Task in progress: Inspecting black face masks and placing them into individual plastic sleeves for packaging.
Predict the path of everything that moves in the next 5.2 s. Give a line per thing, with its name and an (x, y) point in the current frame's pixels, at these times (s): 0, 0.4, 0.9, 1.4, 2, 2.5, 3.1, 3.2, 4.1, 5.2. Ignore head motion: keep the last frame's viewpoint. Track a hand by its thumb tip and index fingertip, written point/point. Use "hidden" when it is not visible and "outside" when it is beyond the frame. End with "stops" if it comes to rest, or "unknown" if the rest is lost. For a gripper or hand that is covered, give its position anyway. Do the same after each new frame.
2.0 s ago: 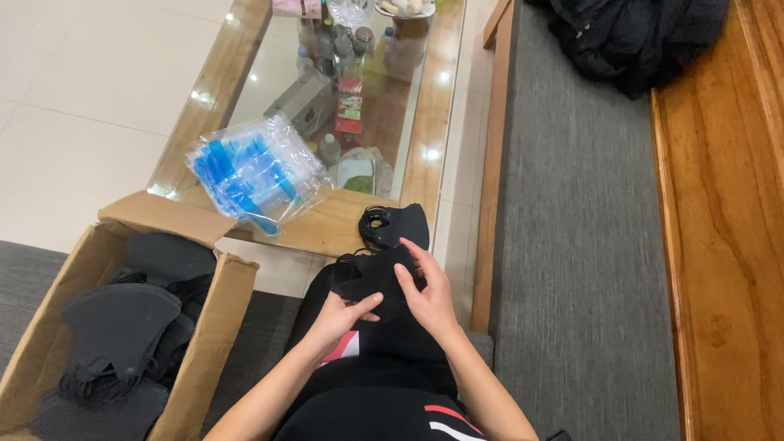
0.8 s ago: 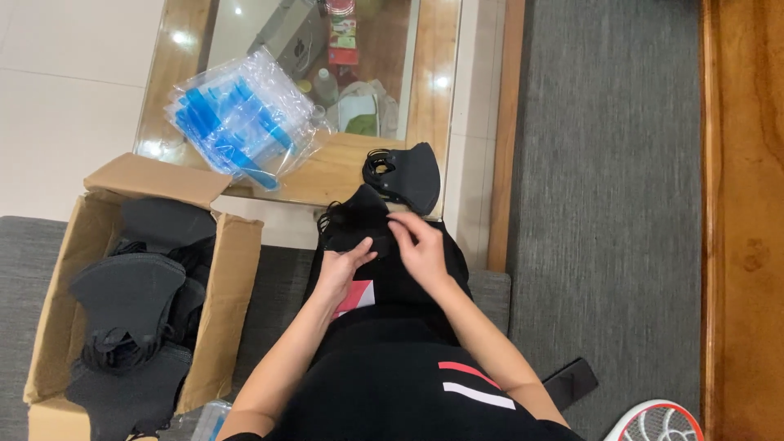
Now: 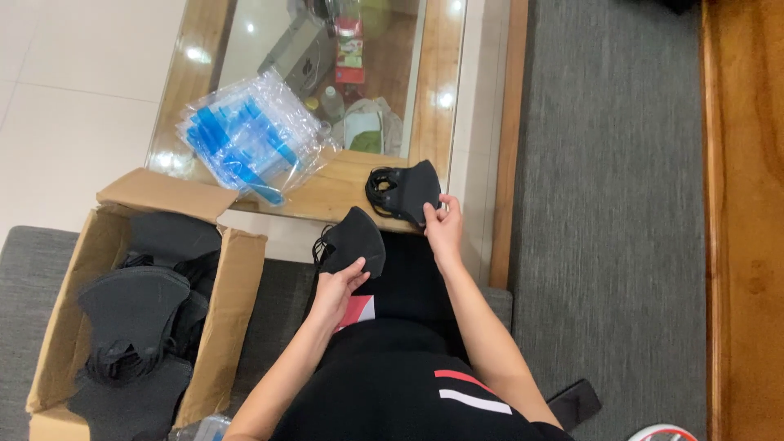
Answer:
small bunch of black face masks: (353, 244) (358, 242) (364, 241) (368, 250) (368, 259) (360, 252) (356, 240) stops
left hand: (368, 257)/(358, 269) (372, 256)/(366, 264) (373, 250)/(372, 254) (379, 258)/(377, 255) (384, 268)/(381, 266) (380, 258)/(376, 257) (376, 252)/(372, 248) (377, 254)/(370, 245) (363, 260)/(355, 264) (372, 249)/(358, 250)
right hand: (429, 206)/(437, 198) (424, 207)/(436, 192) (399, 219)/(406, 206) (386, 241)/(390, 213) (389, 230)/(382, 226) (382, 242)/(382, 228) (384, 251)/(379, 241) (385, 247)/(383, 238) (414, 204)/(420, 194) (423, 204)/(444, 187)

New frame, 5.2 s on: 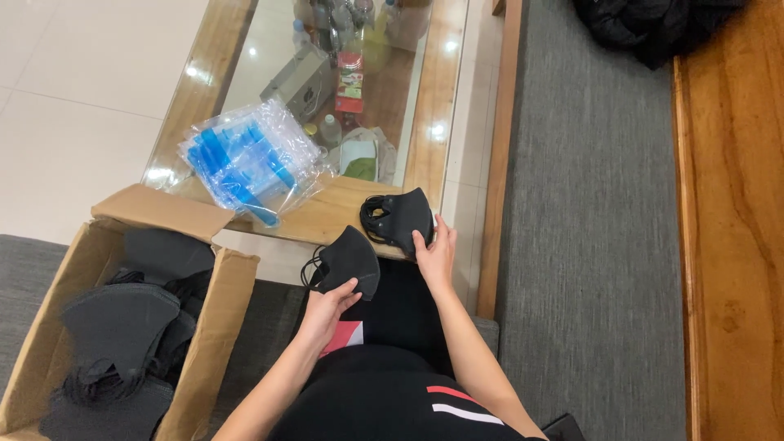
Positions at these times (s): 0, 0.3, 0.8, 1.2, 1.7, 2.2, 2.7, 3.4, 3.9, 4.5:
small bunch of black face masks: (348, 263) (352, 263) (360, 265) (362, 275) (352, 266) (346, 261) (325, 264) (336, 270) (338, 266) (345, 263)
black face mask: hidden hidden hidden hidden hidden hidden (387, 213) (402, 219) stops
left hand: (367, 276)/(352, 276) (370, 274)/(355, 273) (373, 273)/(367, 271) (374, 282)/(369, 277) (367, 276)/(360, 264) (363, 281)/(353, 263) (339, 274)/(319, 279) (349, 281)/(339, 279) (346, 278)/(321, 289) (353, 276)/(349, 279)
right hand: (417, 233)/(437, 218) (413, 230)/(430, 219) (398, 238)/(403, 225) (385, 252)/(382, 247) (378, 267)/(378, 256) (372, 267)/(371, 259) (404, 228)/(408, 224) (422, 226)/(426, 221) (417, 228)/(432, 213) (418, 228)/(423, 215)

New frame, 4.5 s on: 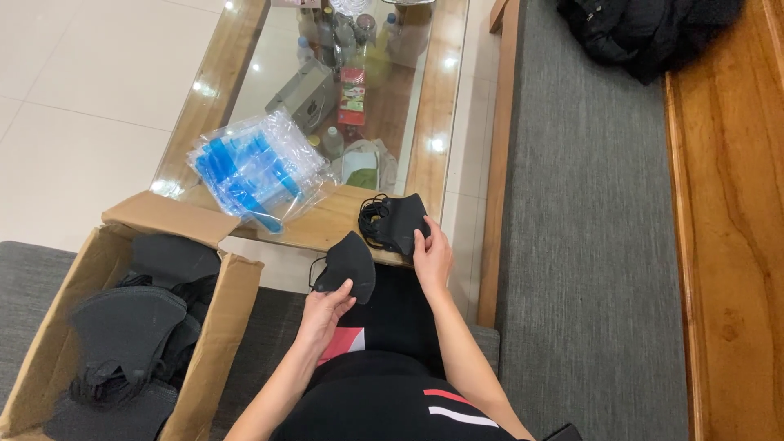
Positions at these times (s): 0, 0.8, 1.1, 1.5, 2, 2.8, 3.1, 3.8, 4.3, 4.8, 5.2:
stack of black face masks: (397, 224) (397, 224) (397, 224) (397, 224) (411, 216) (413, 222) (408, 227) stops
small bunch of black face masks: (347, 267) (342, 275) (387, 215) (401, 223) hidden hidden hidden hidden hidden hidden hidden
left hand: (354, 280)/(351, 283) (356, 281)/(352, 282) (355, 289)/(352, 276) (356, 287)/(357, 274) (369, 266)/(371, 254) (398, 229)/(398, 194) (392, 235)/(397, 199) (396, 243)/(412, 207) (385, 238)/(414, 208) (392, 244)/(407, 208) (383, 241)/(413, 213)
right hand: (418, 233)/(424, 221) (366, 272)/(363, 264) (403, 233)/(408, 227) (422, 238)/(427, 231) (413, 238)/(431, 228) (406, 240)/(438, 221) (399, 247)/(416, 233) (404, 240)/(413, 222) (409, 244)/(415, 223) stops

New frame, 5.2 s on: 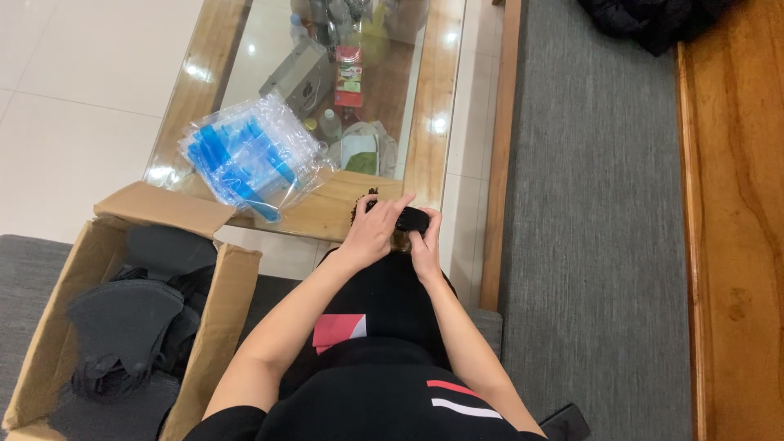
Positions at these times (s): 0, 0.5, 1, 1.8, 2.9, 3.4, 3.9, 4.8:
stack of black face masks: (402, 218) (403, 221) (402, 221) (392, 223) (384, 229) (401, 224) (417, 213) (393, 219)
clear plastic sleeve with blue print: hidden hidden hidden hidden hidden (293, 184) (339, 206) (344, 202)
left hand: (383, 227)/(413, 198) (378, 230)/(415, 198) (374, 229)/(404, 206) (391, 229)/(345, 195) (369, 212)/(366, 218) (333, 211)/(315, 185) (375, 218)/(364, 213) (368, 220)/(366, 219)
right hand: (413, 234)/(417, 214) (414, 236)/(415, 215) (414, 237)/(414, 216) (402, 239)/(408, 228) (387, 237)/(396, 227) (408, 231)/(416, 222) (420, 224)/(434, 208) (390, 231)/(397, 210)

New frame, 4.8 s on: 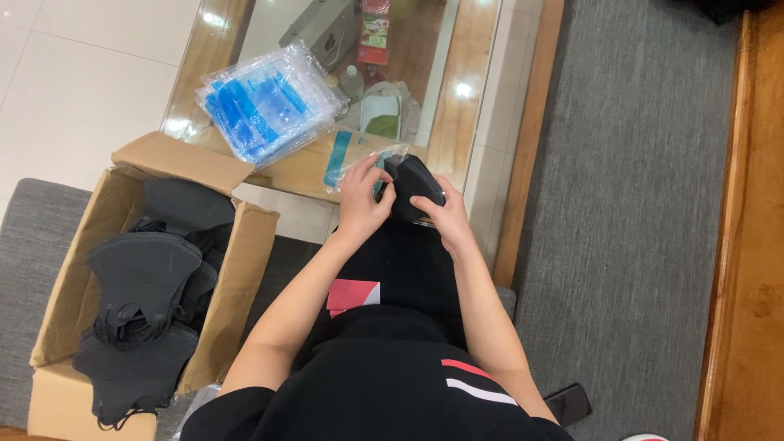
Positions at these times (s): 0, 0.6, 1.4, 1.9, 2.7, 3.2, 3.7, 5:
stack of black face masks: (414, 186) (425, 181) (412, 183) (404, 219) (421, 196) (430, 185) (588, 230) (587, 246)
clear plastic sleeve with blue print: (365, 165) (402, 161) (412, 179) (404, 219) (421, 195) (433, 184) (592, 231) (587, 246)
left hand: (388, 186)/(387, 185) (417, 210)/(425, 178) (415, 216)/(406, 205) (397, 220)/(398, 206) (402, 215)/(393, 160) (410, 202)/(405, 169) (346, 211)/(339, 186) (285, 141)/(250, 101)
right hand: (411, 199)/(420, 177) (422, 187)/(431, 176) (427, 199)/(435, 183) (415, 218)/(422, 190) (423, 210)/(445, 177) (432, 201)/(450, 183) (583, 223)/(593, 237) (406, 191)/(410, 172)

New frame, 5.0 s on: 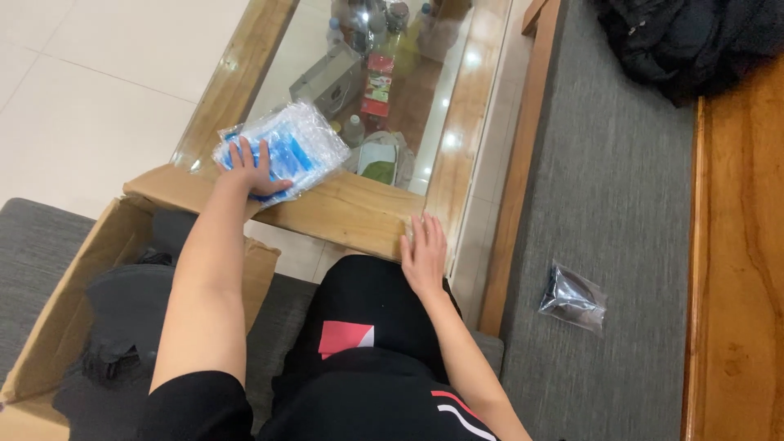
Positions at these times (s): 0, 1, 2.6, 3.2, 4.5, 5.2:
pile of clear and blue plastic sleeves: (284, 152) (289, 155) (297, 166) stops
stack of black face masks: (130, 312) (130, 312) (130, 312) (151, 305) (409, 236) (400, 236)
right hand: (409, 238)/(414, 220) (397, 235)/(406, 213) (396, 242)/(405, 217) (397, 241)/(407, 216) (421, 256)/(424, 234) (418, 249)/(429, 232)

